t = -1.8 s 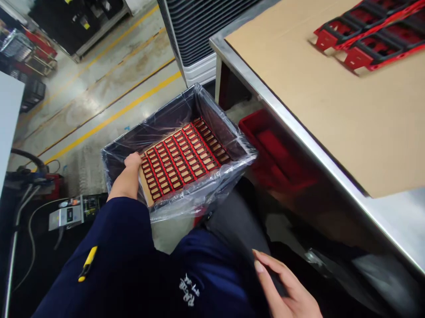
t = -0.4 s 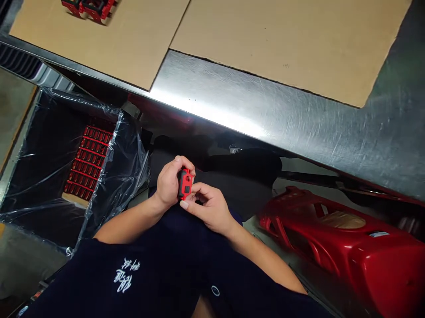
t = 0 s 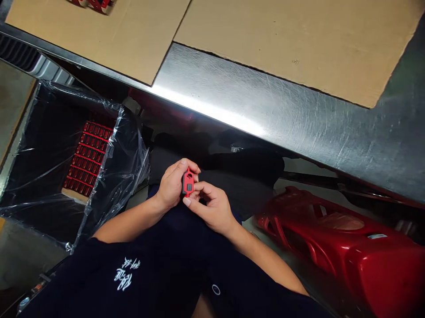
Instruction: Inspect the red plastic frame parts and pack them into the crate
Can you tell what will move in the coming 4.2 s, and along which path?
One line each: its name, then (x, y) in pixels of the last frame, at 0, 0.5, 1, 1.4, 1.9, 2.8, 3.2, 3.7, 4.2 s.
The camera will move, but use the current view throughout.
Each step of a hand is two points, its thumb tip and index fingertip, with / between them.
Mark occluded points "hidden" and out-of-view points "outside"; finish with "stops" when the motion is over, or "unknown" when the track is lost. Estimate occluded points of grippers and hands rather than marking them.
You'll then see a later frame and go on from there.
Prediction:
red and black plastic frame part: (188, 184) (196, 182) (198, 187) (199, 189) (199, 186) (199, 181) (199, 182) (199, 180) (203, 183)
left hand: (189, 158)/(195, 171) (187, 174)/(203, 164) (197, 201)/(206, 164) (198, 202)/(209, 167) (191, 195)/(206, 164) (204, 198)/(201, 160) (201, 194)/(193, 157) (201, 192)/(187, 169) (200, 191)/(190, 178)
right hand: (182, 201)/(186, 196) (195, 198)/(198, 198) (192, 204)/(196, 203) (202, 202)/(200, 199) (204, 194)/(198, 194) (196, 196)/(196, 195) (211, 185)/(207, 182) (195, 189)/(199, 179) (202, 191)/(202, 181)

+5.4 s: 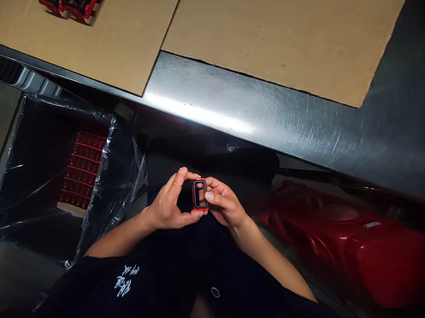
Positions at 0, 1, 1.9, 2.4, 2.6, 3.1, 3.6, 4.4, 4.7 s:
red and black plastic frame part: (200, 194) (194, 196) (200, 206) (199, 210) (198, 210) (198, 211) (198, 211) (196, 207) (198, 206)
left hand: (202, 212)/(186, 167) (202, 213)/(193, 178) (204, 214)/(206, 191) (204, 218)/(206, 192) (204, 218)/(206, 192) (203, 220)/(204, 194) (204, 222)/(205, 193) (205, 224)/(199, 184) (206, 227)/(203, 184)
right hand: (204, 194)/(199, 187) (198, 196)/(190, 192) (202, 200)/(198, 210) (204, 204)/(198, 214) (204, 205)/(200, 217) (204, 206)/(200, 218) (204, 206)/(200, 218) (201, 200)/(196, 200) (201, 188)/(205, 209)

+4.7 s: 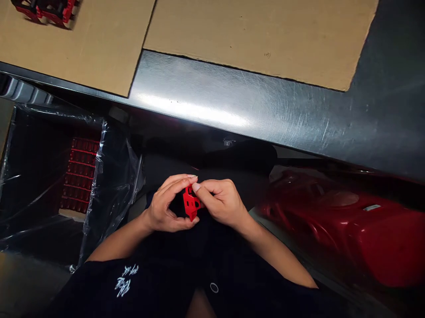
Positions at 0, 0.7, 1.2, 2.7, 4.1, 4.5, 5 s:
red and black plastic frame part: (191, 203) (186, 196) (187, 195) (186, 197) (183, 192) stops
left hand: (201, 223)/(193, 180) (193, 222)/(181, 174) (194, 218)/(182, 172) (195, 223)/(181, 175) (191, 216)/(176, 174) (191, 215)/(177, 174) (192, 213)/(178, 173)
right hand: (194, 185)/(200, 206) (195, 193)/(189, 198) (194, 204)/(190, 209) (193, 205)/(191, 210) (189, 210)/(189, 201) (190, 209)/(189, 200) (190, 206)/(189, 201)

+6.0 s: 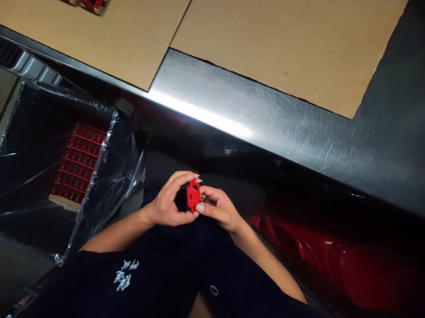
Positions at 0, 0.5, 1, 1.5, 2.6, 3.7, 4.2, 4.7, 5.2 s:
red and black plastic frame part: (193, 196) (196, 199) (203, 197) (200, 194) (201, 196) (195, 188) stops
left hand: (197, 212)/(196, 176) (197, 223)/(196, 175) (190, 202)/(183, 199) (206, 211)/(199, 171) (203, 204)/(194, 173) (203, 206)/(191, 165) (198, 200)/(197, 165) (199, 199)/(202, 168) (204, 209)/(198, 168)
right hand: (195, 206)/(192, 201) (194, 205)/(189, 193) (211, 193)/(188, 188) (206, 189)/(185, 184) (198, 189)/(186, 187) (200, 206)/(188, 180) (198, 200)/(194, 175) (194, 200)/(196, 174) (210, 198)/(200, 176)

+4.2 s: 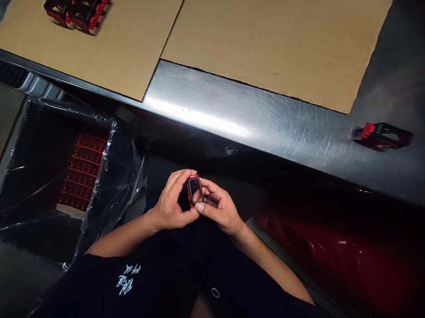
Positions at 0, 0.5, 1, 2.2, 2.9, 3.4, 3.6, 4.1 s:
red and black plastic frame part: (195, 191) (197, 192) (195, 192) (191, 204) (195, 205) (194, 203) (193, 202) (191, 201)
left hand: (197, 204)/(193, 171) (198, 204)/(198, 173) (202, 214)/(194, 172) (197, 224)/(195, 181) (200, 228)/(197, 184) (198, 228)/(195, 182) (196, 227)/(193, 181) (195, 226)/(192, 179)
right hand: (196, 205)/(192, 180) (192, 205)/(194, 179) (207, 202)/(197, 180) (194, 198)/(201, 207) (206, 192)/(207, 211) (203, 195)/(205, 210) (202, 195)/(204, 209) (199, 195)/(201, 208)

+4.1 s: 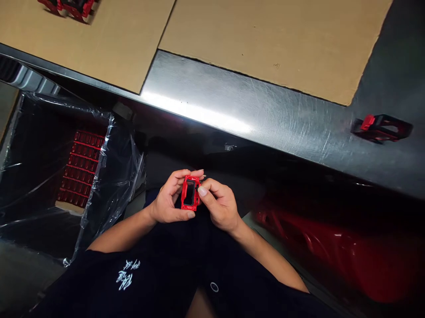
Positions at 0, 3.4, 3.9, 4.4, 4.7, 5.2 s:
red and black plastic frame part: (190, 193) (174, 69) stops
red and black plastic frame parts: (385, 128) (387, 114) (357, 113) (358, 112) (361, 112) (374, 114)
left hand: (194, 219)/(191, 173) (180, 215)/(195, 234) (214, 177)/(222, 184) (149, 85)/(144, 102) (159, 68)/(153, 54) (190, 93)/(176, 56)
right hand: (198, 188)/(201, 201) (357, 114)/(397, 108) (337, 111)/(354, 107) (333, 112)/(362, 97) (337, 113)/(368, 99) (356, 111)/(383, 97)

